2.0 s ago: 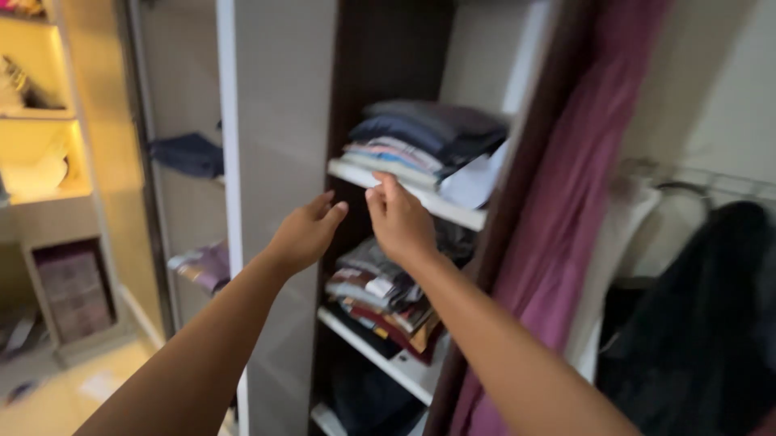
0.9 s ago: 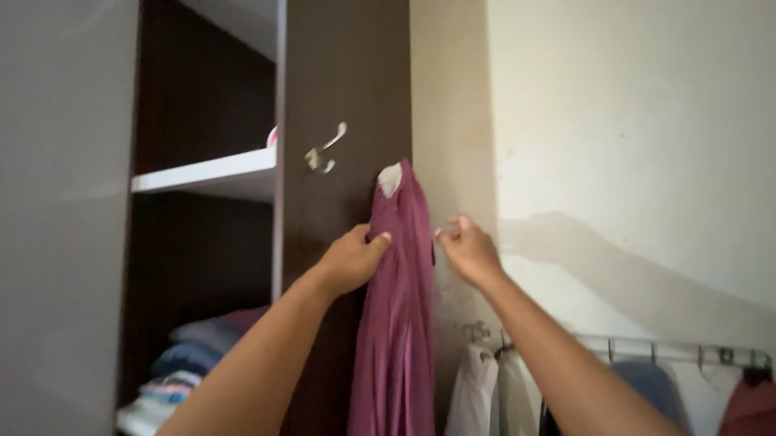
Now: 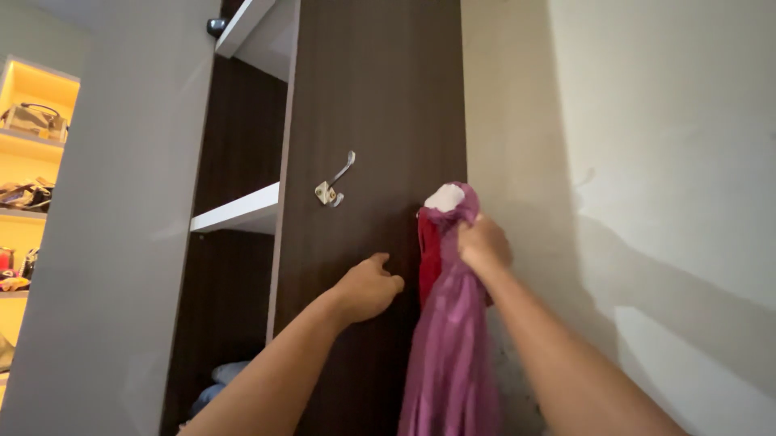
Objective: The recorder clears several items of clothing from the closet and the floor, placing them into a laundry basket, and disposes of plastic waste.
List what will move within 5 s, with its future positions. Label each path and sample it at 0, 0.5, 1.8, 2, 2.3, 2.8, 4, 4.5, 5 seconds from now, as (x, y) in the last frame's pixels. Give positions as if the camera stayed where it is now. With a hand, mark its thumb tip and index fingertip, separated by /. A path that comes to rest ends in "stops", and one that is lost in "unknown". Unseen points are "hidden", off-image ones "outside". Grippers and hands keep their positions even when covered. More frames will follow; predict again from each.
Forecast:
pink-purple garment: (451, 329) (472, 316) (483, 345) (467, 381) outside outside outside outside outside
left hand: (397, 280)/(382, 252) (403, 276)/(388, 248) (452, 378)/(436, 354) (427, 349)/(395, 330) (429, 329)/(392, 302) (424, 339)/(378, 288) outside outside outside
right hand: (458, 222)/(469, 225) (481, 191)/(492, 198) (551, 199)/(549, 207) (528, 276)/(559, 279) (435, 348)/(430, 330) (409, 350)/(408, 336) outside outside outside

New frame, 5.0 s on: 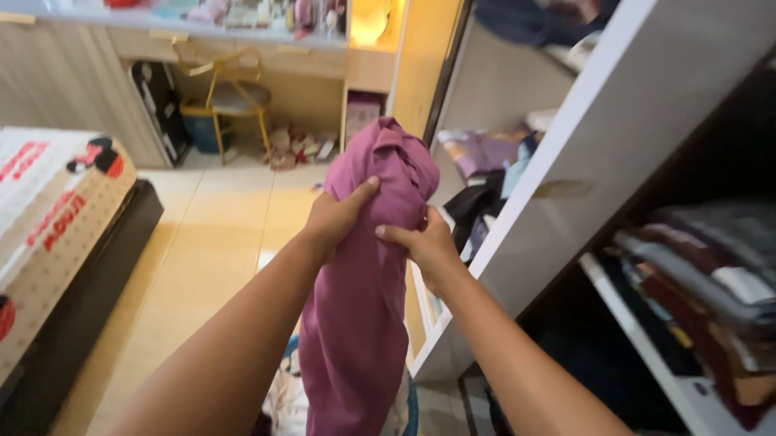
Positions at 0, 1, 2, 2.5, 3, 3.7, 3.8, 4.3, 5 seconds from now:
pink-purple garment: (361, 285) (343, 343) (356, 362) (408, 337) (408, 337) hidden hidden hidden hidden
left hand: (371, 182)/(346, 204) (351, 421)/(353, 346) (348, 404)/(359, 364) (371, 377)/(386, 321) (574, 213)/(601, 160) unknown
right hand: (380, 234)/(398, 209) (363, 424)/(370, 351) (379, 408)/(371, 367) (397, 369)/(407, 324) (613, 206)/(634, 165) unknown

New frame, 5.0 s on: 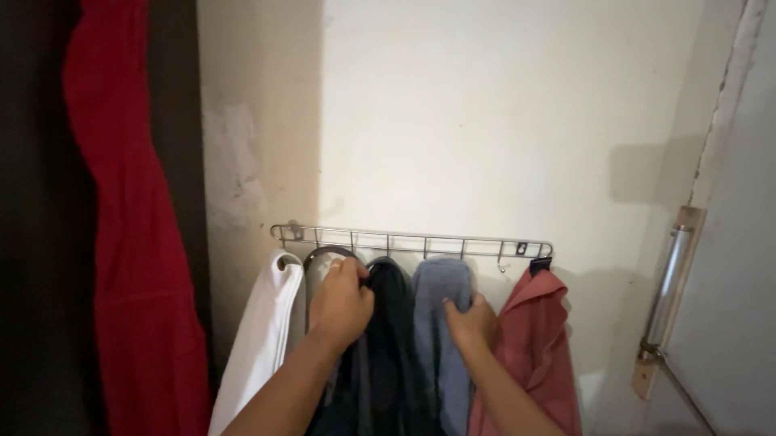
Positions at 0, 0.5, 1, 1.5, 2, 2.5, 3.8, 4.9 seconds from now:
salmon-red shirt: (533, 357) (526, 371) (535, 358) (441, 350) (287, 365) (162, 426) outside hidden
white garment with gold logo: (258, 345) (258, 345) (258, 345) (258, 345) (284, 354) (299, 360) (205, 374) hidden
left hand: (364, 288)/(361, 273) (450, 304)/(448, 289) (539, 339)/(493, 257) (458, 224)/(443, 204) (281, 234)/(273, 240) (177, 261)/(181, 259) (155, 252)/(167, 261) unknown
right hand: (454, 298)/(482, 295) (529, 298)/(548, 304) (543, 206)/(534, 195) (447, 176)/(428, 175) (302, 209)/(277, 207) (302, 283)/(326, 284) (146, 324)/(182, 252) unknown

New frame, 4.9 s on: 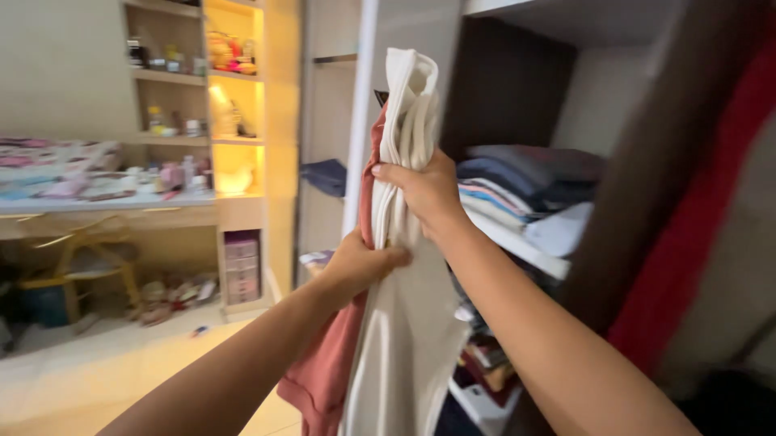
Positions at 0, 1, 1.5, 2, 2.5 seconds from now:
salmon-red shirt: (330, 357) outside outside outside outside
white garment with gold logo: (403, 285) outside outside outside outside
left hand: (405, 258)/(398, 241) outside/(230, 434) outside outside outside
right hand: (377, 171)/(388, 146) (203, 403)/(210, 364) outside outside outside

